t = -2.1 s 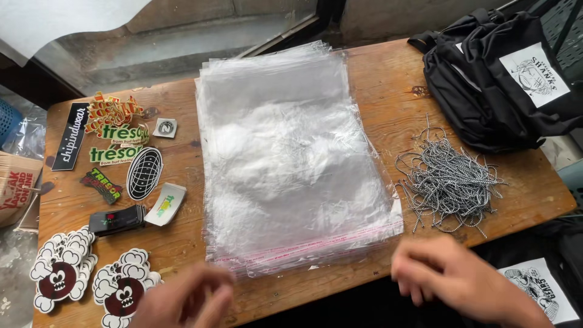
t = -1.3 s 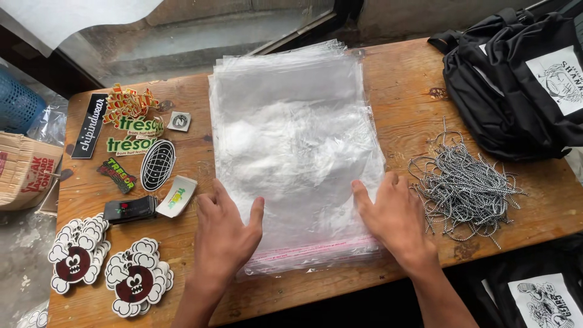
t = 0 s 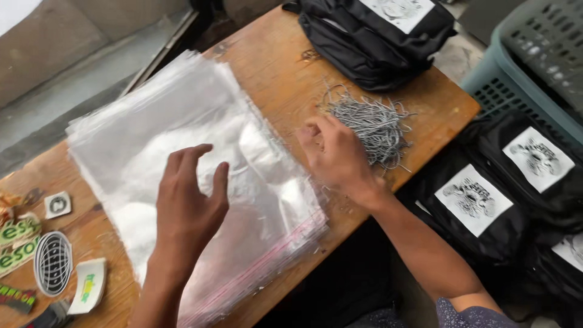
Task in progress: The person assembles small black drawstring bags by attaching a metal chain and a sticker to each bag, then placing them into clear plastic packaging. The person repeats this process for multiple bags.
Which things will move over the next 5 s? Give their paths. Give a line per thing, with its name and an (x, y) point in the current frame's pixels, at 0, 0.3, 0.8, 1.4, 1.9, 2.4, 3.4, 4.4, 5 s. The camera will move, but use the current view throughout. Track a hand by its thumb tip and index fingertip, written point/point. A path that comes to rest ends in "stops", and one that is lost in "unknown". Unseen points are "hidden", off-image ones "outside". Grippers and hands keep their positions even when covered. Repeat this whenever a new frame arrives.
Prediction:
black pouch with Shanks print: (394, 18) (394, 18) (389, 8) (369, 8) (199, 143) (194, 205) (168, 221) (169, 193) (193, 189)
left hand: (223, 166)/(207, 146) (325, 72)/(318, 67) outside outside (133, 196)/(109, 184) (211, 310)/(192, 304) (182, 294)/(172, 268) (151, 255)/(129, 209) (160, 249)/(141, 216)
right hand: (300, 131)/(308, 126) (415, 49)/(420, 53) (436, 25)/(446, 55) (432, 19)/(446, 50) (270, 120)/(280, 134) (204, 130)/(203, 130) (163, 224)/(127, 172) (179, 263)/(135, 239) (210, 157)/(211, 137)

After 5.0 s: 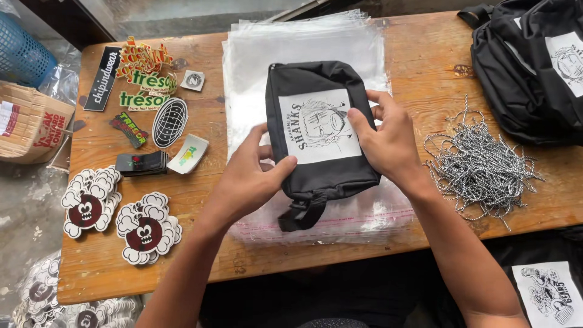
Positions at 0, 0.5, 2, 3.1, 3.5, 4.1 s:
black-and-white chain cord: hidden hidden (515, 100) (276, 219) (209, 204) (139, 189)
left hand: (292, 159)/(280, 125) (299, 153)/(275, 132) (488, 125)/(493, 99) (230, 189)/(231, 190) (90, 227)/(95, 223) (95, 246)/(85, 232)
right hand: (354, 110)/(361, 94) (351, 115)/(366, 109) (528, 102)/(526, 110) (285, 173)/(279, 186) (151, 235)/(167, 213) (139, 243)/(156, 212)

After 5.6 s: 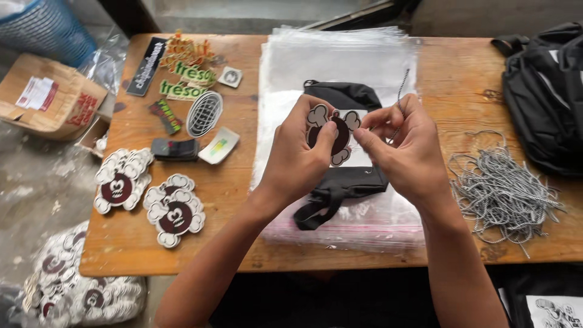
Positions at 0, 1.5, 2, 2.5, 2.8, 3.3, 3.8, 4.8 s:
black-and-white chain cord: (401, 96) (357, 120) (380, 118) (368, 151) (363, 167) (356, 190) (351, 190) (359, 194)
maroon skull-and-crossbones tag: (332, 134) (350, 122) (352, 127) (372, 145) (384, 157) (381, 166) stops
left hand: (336, 126)/(339, 117) (349, 122)/(351, 126) (352, 131)/(353, 135) (321, 178)/(355, 166) (329, 199)/(347, 194) (340, 191)/(337, 200) (338, 193)/(338, 198) (337, 170)/(336, 171)
right hand: (356, 127)/(392, 124) (360, 117)/(361, 109) (406, 92)/(404, 91) (376, 146)/(380, 142) (357, 197)/(361, 193) (350, 198)/(353, 199) (352, 196)/(349, 196) (380, 203)/(375, 196)

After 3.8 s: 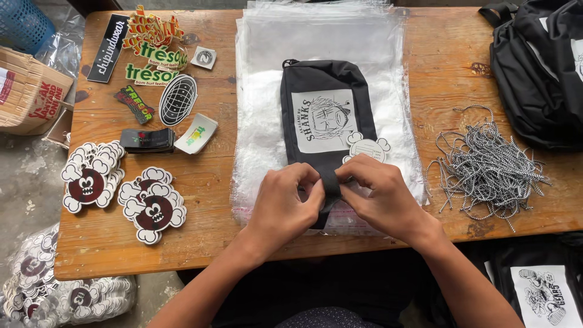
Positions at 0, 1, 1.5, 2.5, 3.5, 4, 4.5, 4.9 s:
black-and-white chain cord: (335, 177) (342, 182) (336, 168) (332, 165) (335, 174) (339, 173) (338, 180) (339, 179)
maroon skull-and-crossbones tag: (366, 153) (366, 153) (354, 159) (348, 158) (348, 156) (351, 157) (355, 161) (355, 160)
left hand: (321, 181)/(322, 186) (318, 158)/(317, 159) (331, 168)/(334, 165) (332, 168)/(332, 159) (329, 173)/(340, 157) (334, 174)/(341, 172) (327, 177)/(328, 182) (337, 182)/(341, 181)
right hand: (336, 183)/(333, 184) (365, 190)/(359, 183) (350, 169)/(343, 166) (337, 168)/(332, 164) (338, 175)/(341, 183) (344, 172)/(340, 180) (343, 182)/(345, 187) (345, 181)/(339, 185)

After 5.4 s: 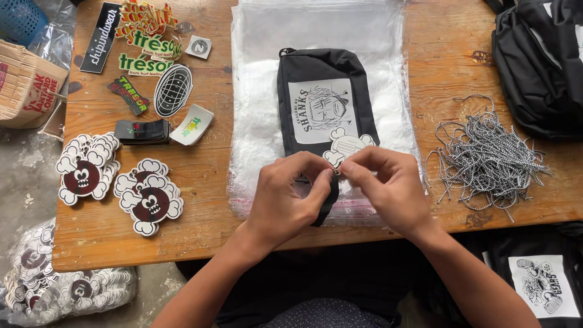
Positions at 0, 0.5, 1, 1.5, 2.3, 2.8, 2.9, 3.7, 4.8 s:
black-and-white chain cord: (336, 170) (333, 167) (335, 165) (335, 168) (337, 166) (339, 169) (340, 169) (322, 156) (322, 156)
maroon skull-and-crossbones tag: (347, 149) (348, 150) (349, 151) (350, 150) (350, 151) (350, 156) (349, 156) (352, 136) (323, 124)
left hand: (330, 170)/(335, 173) (330, 169)/(334, 170) (335, 169)/(338, 172) (334, 168)/(339, 171) (332, 166)/(336, 166) (330, 169)/(331, 171) (329, 168)/(331, 170) (333, 197)/(317, 164) (315, 159)/(310, 123)
right hand: (341, 166)/(339, 172) (338, 166)/(337, 178) (341, 164)/(338, 169) (341, 168)/(339, 168) (345, 164)/(342, 162) (348, 167)/(346, 168) (348, 166)/(346, 168) (357, 142)/(347, 112) (325, 154)/(333, 107)

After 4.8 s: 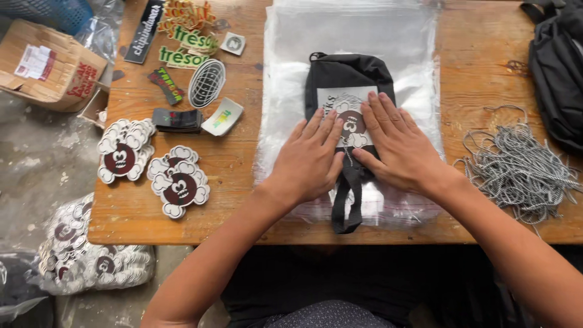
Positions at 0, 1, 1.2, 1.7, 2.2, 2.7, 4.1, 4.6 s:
black pouch with Shanks print: (351, 115) (349, 111) (358, 106) (375, 121) (387, 129) (416, 174) (409, 167) (414, 119)
black-and-white chain cord: (348, 155) (341, 153) (348, 150) (362, 182) (391, 193) (431, 220) (402, 209) (411, 150)
maroon skull-and-crossbones tag: (352, 123) (351, 115) (363, 110) (383, 134) (400, 143) (425, 179) (409, 167) (418, 127)
clear plastic packaging bag: (351, 109) (351, 109) (351, 109) (351, 109) (351, 109) (348, 116) (352, 108) (391, 96)
left hand: (341, 157)/(339, 121) (324, 139)/(314, 112) (334, 125)/(319, 104) (374, 133)/(364, 117) (394, 142)/(377, 136) (339, 194)/(331, 172) (390, 152)/(406, 146) (406, 159)/(399, 131)
right hand: (351, 153)/(362, 108) (326, 126)/(399, 87) (339, 114)/(405, 80) (406, 118)/(417, 98) (415, 151)/(429, 134) (439, 185)/(462, 173) (420, 168)/(435, 166) (430, 138)/(426, 136)

